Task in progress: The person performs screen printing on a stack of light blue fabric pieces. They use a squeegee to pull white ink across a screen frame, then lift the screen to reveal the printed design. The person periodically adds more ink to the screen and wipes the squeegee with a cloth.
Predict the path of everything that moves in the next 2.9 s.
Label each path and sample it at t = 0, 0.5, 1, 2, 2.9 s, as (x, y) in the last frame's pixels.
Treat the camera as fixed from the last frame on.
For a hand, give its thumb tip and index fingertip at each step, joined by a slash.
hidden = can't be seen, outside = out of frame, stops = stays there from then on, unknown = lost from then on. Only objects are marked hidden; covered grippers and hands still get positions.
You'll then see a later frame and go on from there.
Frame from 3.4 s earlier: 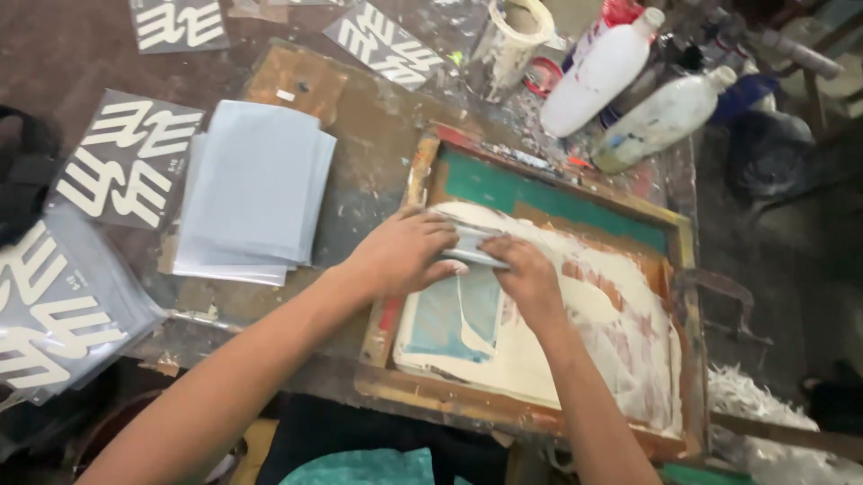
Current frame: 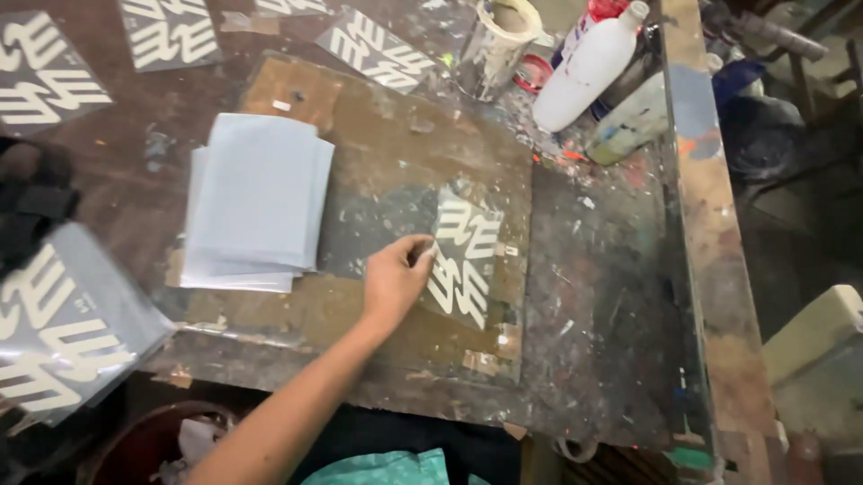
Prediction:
wooden screen printing frame: hidden hidden (720, 272) (530, 276) (530, 276)
ink-covered squeegee: hidden hidden (830, 358) (464, 256) (451, 374)
clear sheet with white printed logos: (462, 256) (464, 261) (474, 269) hidden hidden
left hand: (431, 253)/(429, 239) (504, 388)/(500, 321) (497, 367)/(490, 308) (445, 272)/(442, 236) (366, 330)/(342, 287)

